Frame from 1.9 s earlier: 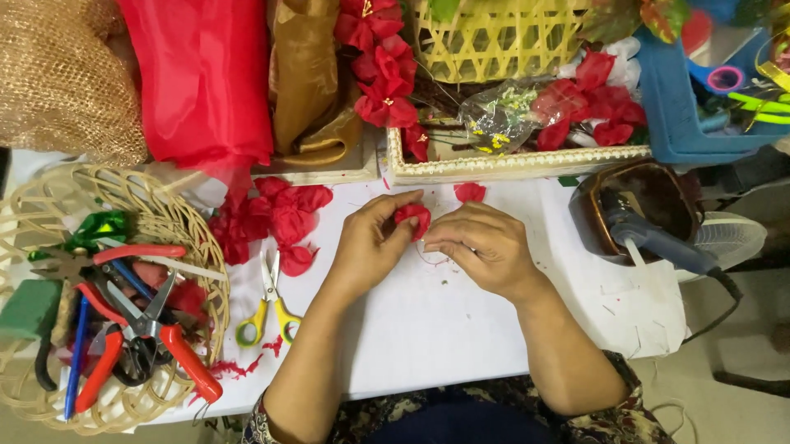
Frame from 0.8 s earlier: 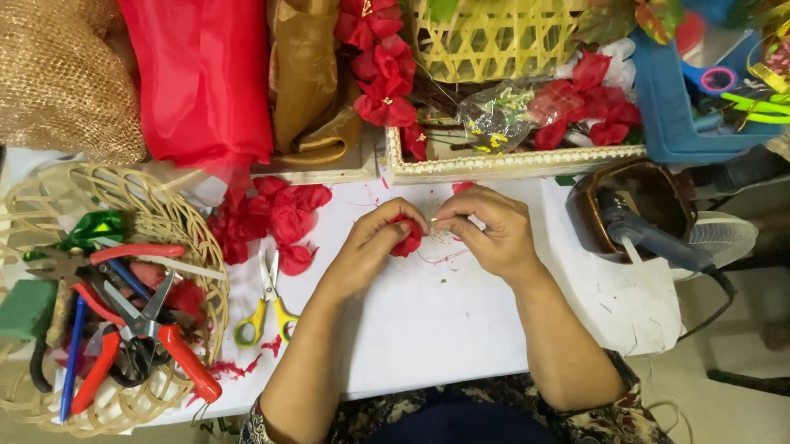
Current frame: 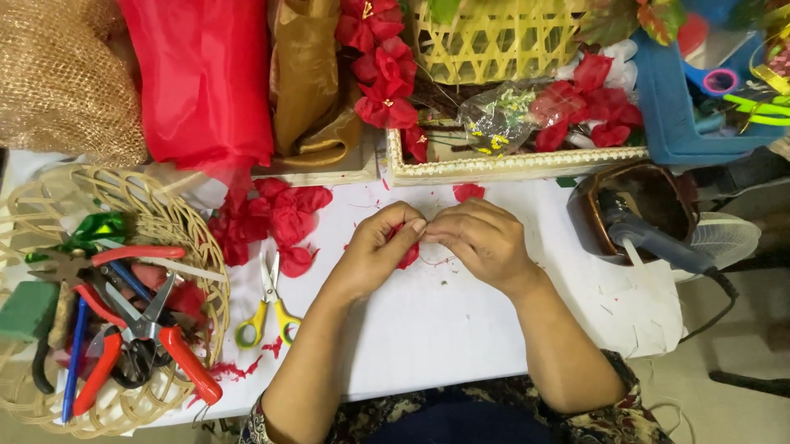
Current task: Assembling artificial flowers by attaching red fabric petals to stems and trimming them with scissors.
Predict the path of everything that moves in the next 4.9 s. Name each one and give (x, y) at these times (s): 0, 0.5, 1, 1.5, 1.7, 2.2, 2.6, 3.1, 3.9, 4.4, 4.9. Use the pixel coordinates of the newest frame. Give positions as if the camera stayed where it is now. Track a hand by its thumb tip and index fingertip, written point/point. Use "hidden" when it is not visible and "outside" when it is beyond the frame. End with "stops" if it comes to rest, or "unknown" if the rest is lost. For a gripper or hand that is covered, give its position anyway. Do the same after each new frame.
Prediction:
red fabric flower: (405, 247) (398, 241) (400, 232) (399, 234) (399, 235) (388, 229) (397, 230) (412, 224) (418, 215) (413, 212) (421, 214)
left hand: (419, 223)/(420, 238) (415, 219)/(418, 229) (420, 217)/(422, 229) (429, 220)/(429, 224) (424, 218)/(425, 225) (416, 219)/(416, 225) (419, 213)/(421, 219) (398, 200)/(425, 192) (409, 220)/(425, 178) (409, 222)/(412, 196) (404, 209)/(417, 193)
right hand: (426, 231)/(425, 230) (427, 226)/(427, 216) (434, 214)/(433, 216) (444, 212)/(440, 224) (444, 209)/(436, 220) (433, 221)/(427, 214) (439, 211)/(436, 213) (428, 219)/(428, 221) (434, 205)/(435, 206) (425, 215)/(426, 216) (434, 206)/(435, 212)

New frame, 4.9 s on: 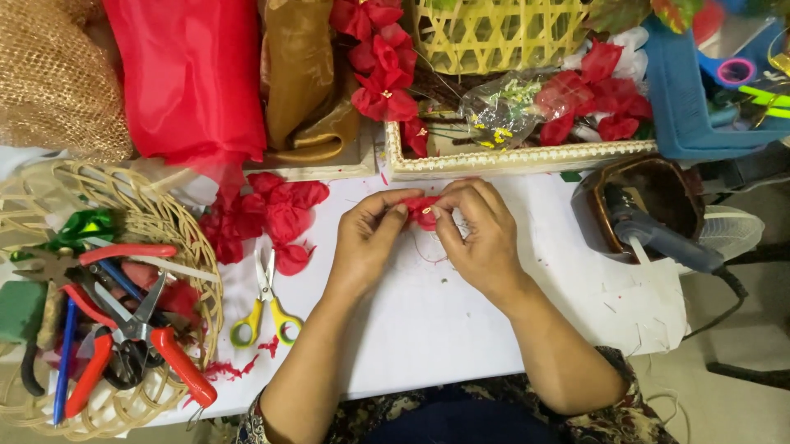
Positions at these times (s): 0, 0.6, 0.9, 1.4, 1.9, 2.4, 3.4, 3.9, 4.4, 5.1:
yellow-handled scissors: (265, 297) (265, 297) (265, 297) (265, 297) (265, 297) (265, 297) (288, 329) (338, 268) (489, 187) (472, 224)
red fabric petal: (291, 258) (291, 258) (291, 258) (291, 258) (291, 258) (291, 258) (303, 255) (310, 253) (316, 248) (316, 248)
left hand: (404, 205)/(418, 189) (419, 222)/(419, 194) (418, 220)/(421, 197) (408, 222)/(418, 201) (406, 222)/(416, 204) (404, 222)/(408, 199) (411, 222)/(426, 206) (418, 212)/(420, 195) (421, 204)/(432, 183) (414, 216)/(421, 192)
right hand: (436, 203)/(437, 209) (436, 202)/(437, 208) (430, 207)/(431, 213) (428, 211)/(429, 217) (425, 209)/(429, 214) (368, 264)/(363, 254) (261, 297)/(263, 308) (340, 268)/(333, 271) (481, 201)/(481, 181) (455, 231)/(465, 218)

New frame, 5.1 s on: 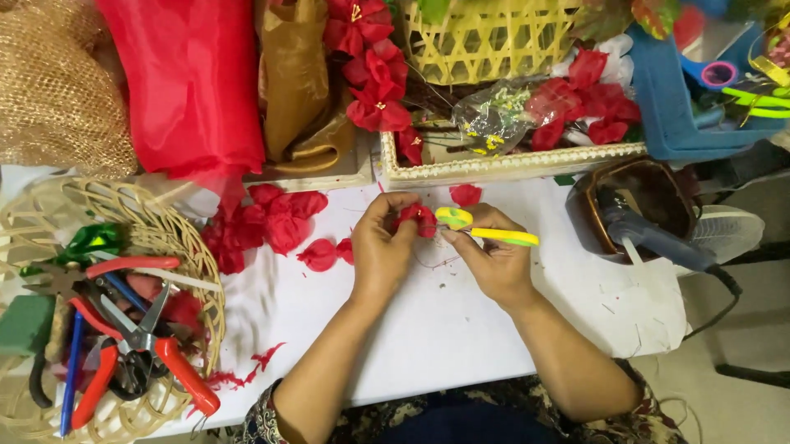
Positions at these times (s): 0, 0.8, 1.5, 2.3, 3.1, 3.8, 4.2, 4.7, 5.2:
red fabric flower: (417, 220) (420, 219) (422, 219) (423, 220) (390, 205) (380, 202) (402, 211) (425, 226) (432, 225)
small yellow stamen sprig: (421, 218) hidden hidden hidden (390, 199) (380, 196) (402, 207) (416, 214) (432, 222)
yellow-handled scissors: (467, 229) (458, 223) (456, 221) (456, 221) (489, 209) (427, 277) (419, 273) stops
left hand: (410, 223)/(416, 199) (414, 223)/(419, 200) (419, 221)/(421, 201) (418, 222)/(421, 202) (385, 210)/(387, 186) (376, 202)/(375, 180) (389, 217)/(394, 193) (416, 233)/(425, 212) (422, 231)/(429, 218)
right hand: (450, 237)/(459, 224) (446, 227)/(453, 221) (448, 227)/(456, 217) (446, 228)/(451, 220) (494, 221)/(492, 213) (435, 278)/(420, 261) (430, 260)/(429, 247) (437, 224)/(437, 221) (437, 220)/(438, 207)

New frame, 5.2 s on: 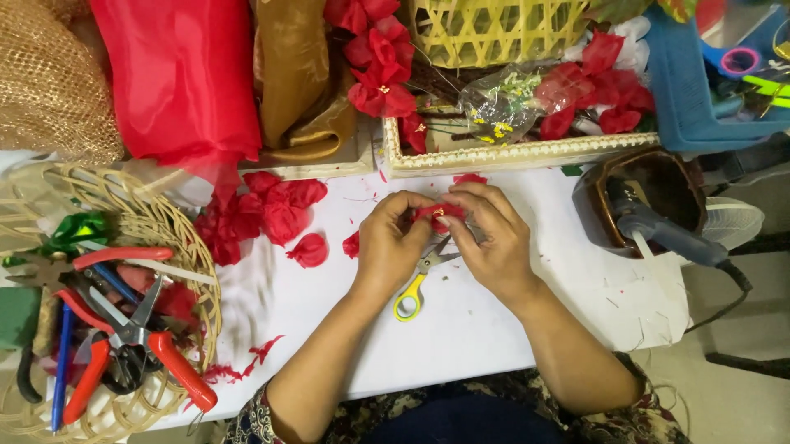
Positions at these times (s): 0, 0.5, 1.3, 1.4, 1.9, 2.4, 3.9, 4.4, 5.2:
red fabric flower: (438, 216) (433, 219) (434, 220) (435, 218) (423, 206) (423, 194) stops
small yellow stamen sprig: (438, 212) (437, 215) (440, 217) (441, 216) (471, 201) (447, 223) stops
left hand: (427, 222)/(435, 209) (426, 224)/(433, 211) (430, 224)/(434, 212) (427, 221)/(432, 210) (434, 217)/(431, 181) (438, 210)/(456, 241) (443, 216)/(441, 233) (456, 229)/(450, 231) (444, 216)/(443, 228)
right hand: (444, 211)/(446, 198) (447, 213)/(440, 207) (447, 210)/(448, 211) (450, 208)/(451, 209) (482, 193)/(478, 195) (459, 216)/(457, 217) (458, 221)/(453, 219) (462, 222)/(458, 233) (460, 215)/(453, 233)

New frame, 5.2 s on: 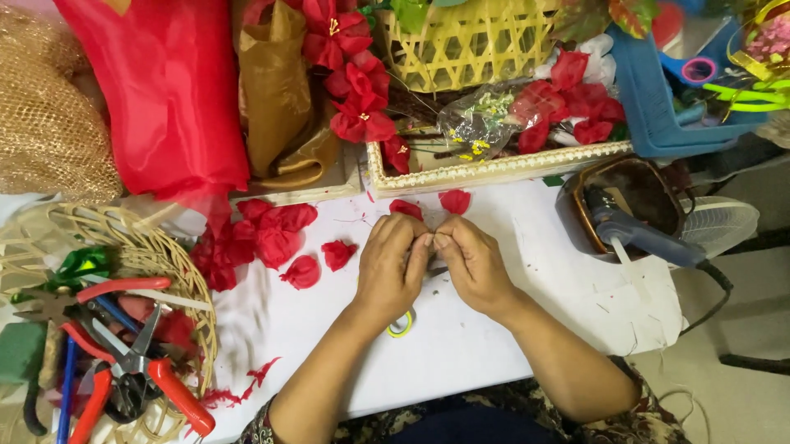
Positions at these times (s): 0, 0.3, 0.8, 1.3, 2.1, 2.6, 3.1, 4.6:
dark blue hot glue gun: (630, 232) (630, 232) (630, 232) (630, 232) (632, 235) (666, 193) (684, 178) (693, 214)
left hand: (426, 233)/(426, 245) (434, 240)/(430, 245) (443, 240)/(439, 229) (431, 235)/(429, 233) (412, 229)/(410, 231) (412, 227)/(410, 230) (414, 227)/(413, 229) (417, 231)/(415, 233)
right hand: (443, 231)/(438, 249) (446, 228)/(441, 248) (450, 215)/(445, 232) (441, 231)/(428, 238) (640, 257)/(657, 206) (678, 222)/(679, 233) (703, 209)/(682, 201) (703, 248)/(701, 236)

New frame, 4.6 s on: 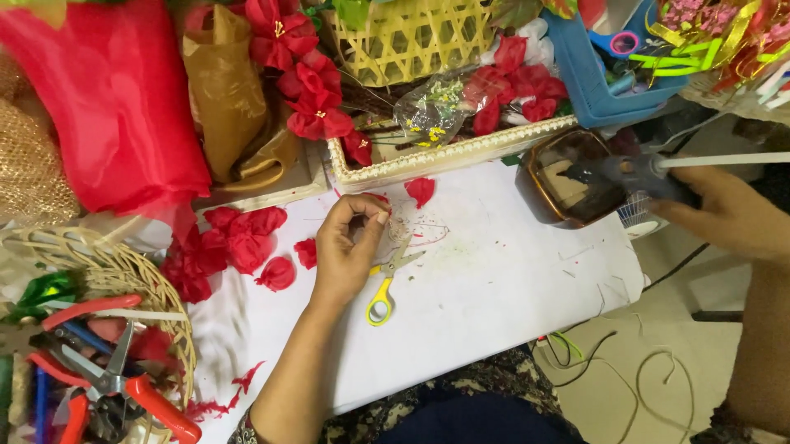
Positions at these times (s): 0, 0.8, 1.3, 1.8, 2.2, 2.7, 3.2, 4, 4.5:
dark blue hot glue gun: (636, 173) (660, 190) (601, 202) (585, 200) stops
left hand: (382, 215)/(381, 217) (384, 217)/(383, 219) (379, 216)/(379, 217) (382, 221)/(382, 223) (403, 247)/(402, 243) (391, 241)/(392, 237) (395, 235)/(397, 226) (393, 229)/(394, 225) (392, 229)/(394, 228)
right hand: (649, 204)/(647, 194) (677, 215)/(677, 197) (626, 219)/(604, 186) (691, 245)/(674, 228) (407, 254)/(390, 241) (389, 235)/(387, 231) (395, 217)/(397, 221) (401, 207)/(407, 217) (407, 208)/(410, 223)

